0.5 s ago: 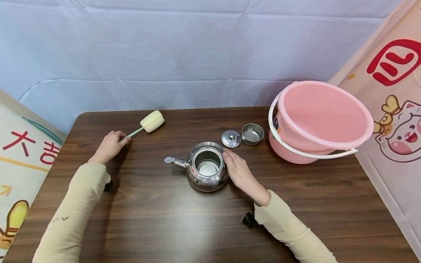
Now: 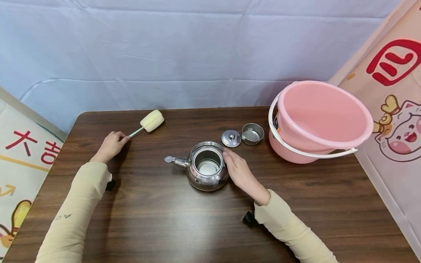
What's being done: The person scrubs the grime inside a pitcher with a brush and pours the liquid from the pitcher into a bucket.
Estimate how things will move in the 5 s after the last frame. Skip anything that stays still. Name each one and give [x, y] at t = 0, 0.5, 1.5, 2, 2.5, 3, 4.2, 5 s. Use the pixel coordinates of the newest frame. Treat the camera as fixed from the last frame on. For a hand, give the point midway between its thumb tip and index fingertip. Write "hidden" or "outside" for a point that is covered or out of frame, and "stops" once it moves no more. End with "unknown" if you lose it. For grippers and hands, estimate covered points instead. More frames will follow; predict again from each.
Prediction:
yellow sponge brush with green handle: [143, 128] [143, 128] [149, 123] [152, 124] [156, 128] [163, 130] [183, 144] [187, 150]
left hand: [133, 139] [132, 137] [135, 132] [137, 133] [139, 135] [143, 137] [161, 140] [167, 145]

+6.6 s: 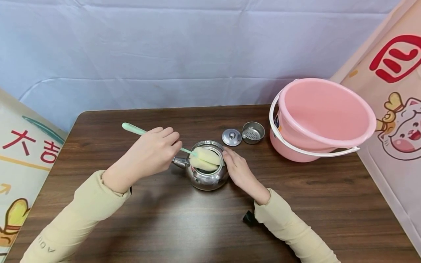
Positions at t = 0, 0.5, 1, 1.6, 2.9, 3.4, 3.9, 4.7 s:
yellow sponge brush with green handle: [193, 153] [196, 156] [202, 160] [202, 155] [198, 162] [202, 161] [202, 155] [196, 156]
left hand: [175, 147] [179, 149] [186, 152] [190, 148] [185, 153] [189, 153] [190, 148] [185, 149]

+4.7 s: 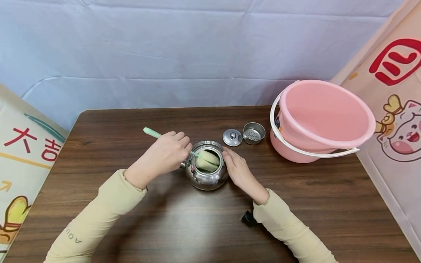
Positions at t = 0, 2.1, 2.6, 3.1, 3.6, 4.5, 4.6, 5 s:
yellow sponge brush with green handle: [197, 156] [199, 155] [198, 158] [199, 162] [205, 160] [200, 154] [199, 155] [196, 157]

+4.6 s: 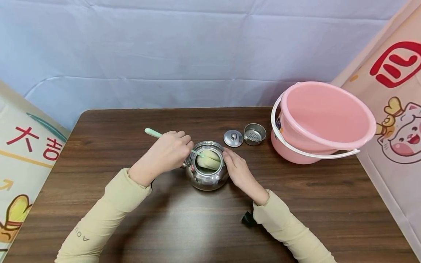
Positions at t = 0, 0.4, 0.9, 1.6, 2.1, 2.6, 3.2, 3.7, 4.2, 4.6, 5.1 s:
yellow sponge brush with green handle: [200, 155] [197, 157] [197, 159] [200, 164] [206, 161] [201, 155] [197, 158] [197, 161] [199, 165] [204, 163] [203, 158]
left hand: [188, 147] [184, 149] [183, 150] [187, 153] [193, 152] [190, 148] [184, 152] [183, 153] [185, 156] [190, 155] [191, 151]

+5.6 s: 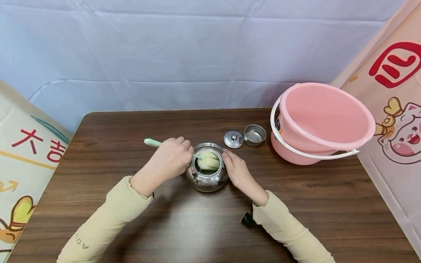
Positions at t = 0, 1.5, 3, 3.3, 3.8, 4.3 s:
yellow sponge brush with green handle: [199, 157] [199, 168] [198, 157] [196, 160] [198, 165] [203, 164]
left hand: [188, 153] [187, 160] [186, 153] [184, 155] [187, 159] [192, 161]

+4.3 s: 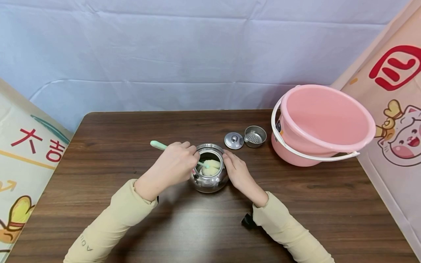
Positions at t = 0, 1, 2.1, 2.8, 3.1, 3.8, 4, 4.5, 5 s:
yellow sponge brush with green handle: [204, 165] [201, 157] [197, 164] [205, 164] [205, 161] [199, 158] [198, 158] [196, 163] [198, 168]
left hand: [193, 161] [191, 154] [186, 158] [193, 160] [192, 157] [188, 155] [187, 156] [184, 158] [187, 163]

